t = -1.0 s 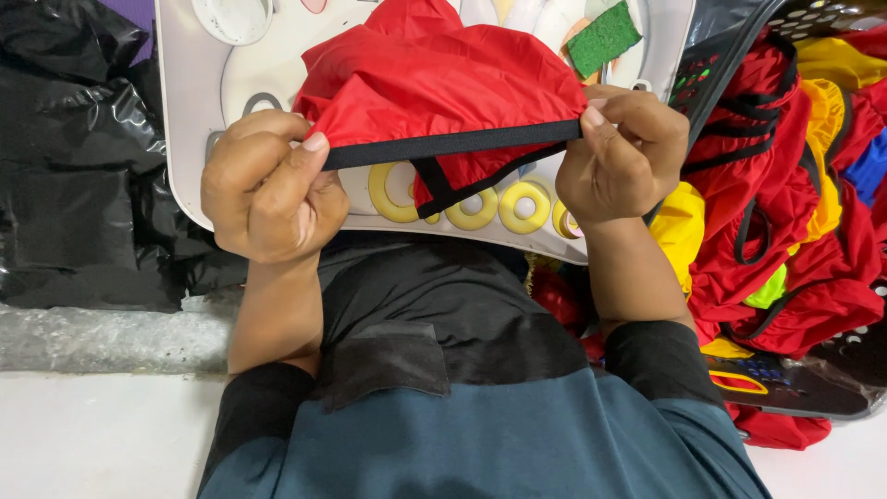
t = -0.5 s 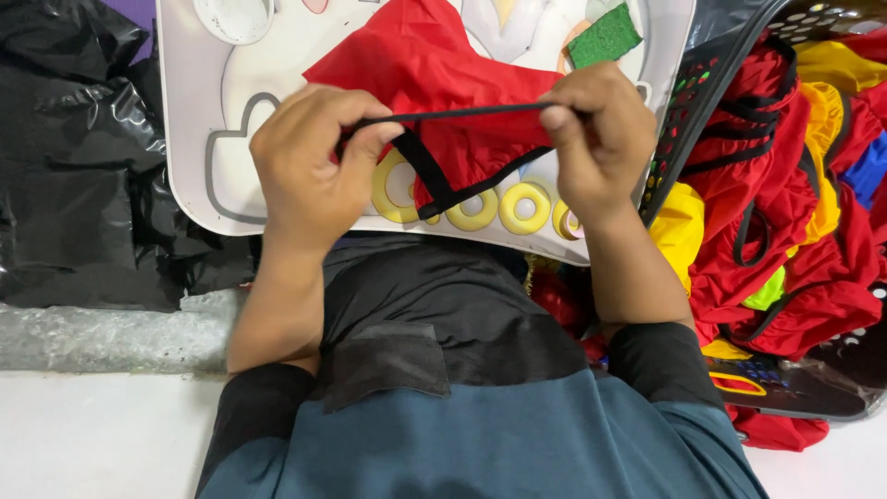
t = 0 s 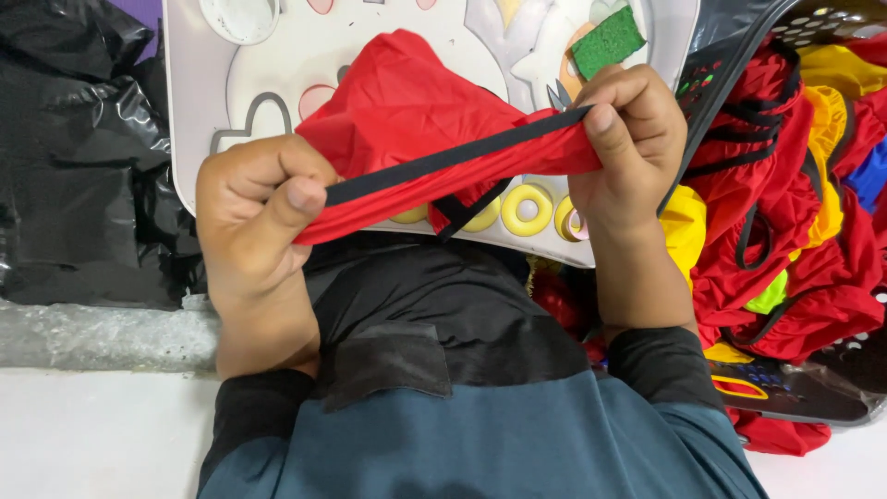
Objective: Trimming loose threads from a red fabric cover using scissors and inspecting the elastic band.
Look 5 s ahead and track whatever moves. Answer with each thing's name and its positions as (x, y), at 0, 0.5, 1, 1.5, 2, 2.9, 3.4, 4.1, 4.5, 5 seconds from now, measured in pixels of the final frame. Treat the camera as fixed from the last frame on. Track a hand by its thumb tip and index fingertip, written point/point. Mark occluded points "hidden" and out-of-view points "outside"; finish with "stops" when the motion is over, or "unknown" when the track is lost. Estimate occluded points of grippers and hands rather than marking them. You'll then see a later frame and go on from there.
red fabric cover with black elastic trim: (432, 136) (437, 136) (447, 121) (457, 115) (449, 117) stops
left hand: (314, 176)/(319, 214) (363, 174)/(375, 169) (402, 120)/(427, 132) (408, 131)/(407, 153) (365, 128)/(368, 164) (375, 130)/(371, 169) (392, 129)/(391, 162) (391, 124)/(393, 157) (355, 117)/(382, 151) (381, 113)/(385, 117)
right hand: (596, 105)/(592, 114) (567, 103)/(564, 109) (482, 142)/(518, 103) (529, 122)/(535, 146) (574, 127)/(576, 136) (572, 133)/(563, 148) (562, 130)/(553, 143) (556, 137)/(538, 143) (564, 127)/(561, 145) (539, 106)/(533, 114)

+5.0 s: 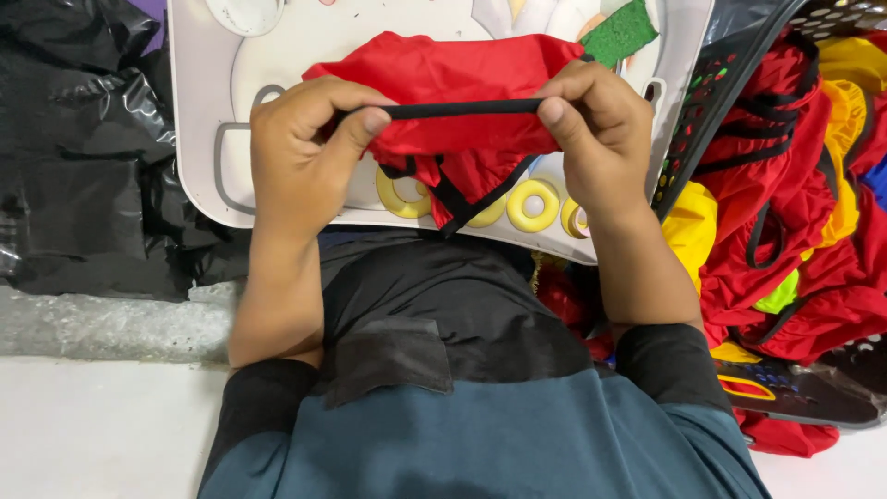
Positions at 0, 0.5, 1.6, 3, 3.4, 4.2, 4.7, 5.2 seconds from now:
left hand: (385, 105)/(389, 110) (329, 88)/(343, 132) (428, 141)/(446, 134) (338, 110)/(357, 162) (392, 137)/(389, 161) (360, 93)/(367, 126) (331, 89)/(338, 131) (346, 93)/(349, 132)
right hand: (548, 98)/(542, 107) (585, 80)/(579, 96) (475, 161)/(500, 113) (590, 120)/(579, 130) (504, 133)/(530, 134) (534, 114)/(524, 98) (541, 96)/(543, 121) (548, 88)/(551, 117)

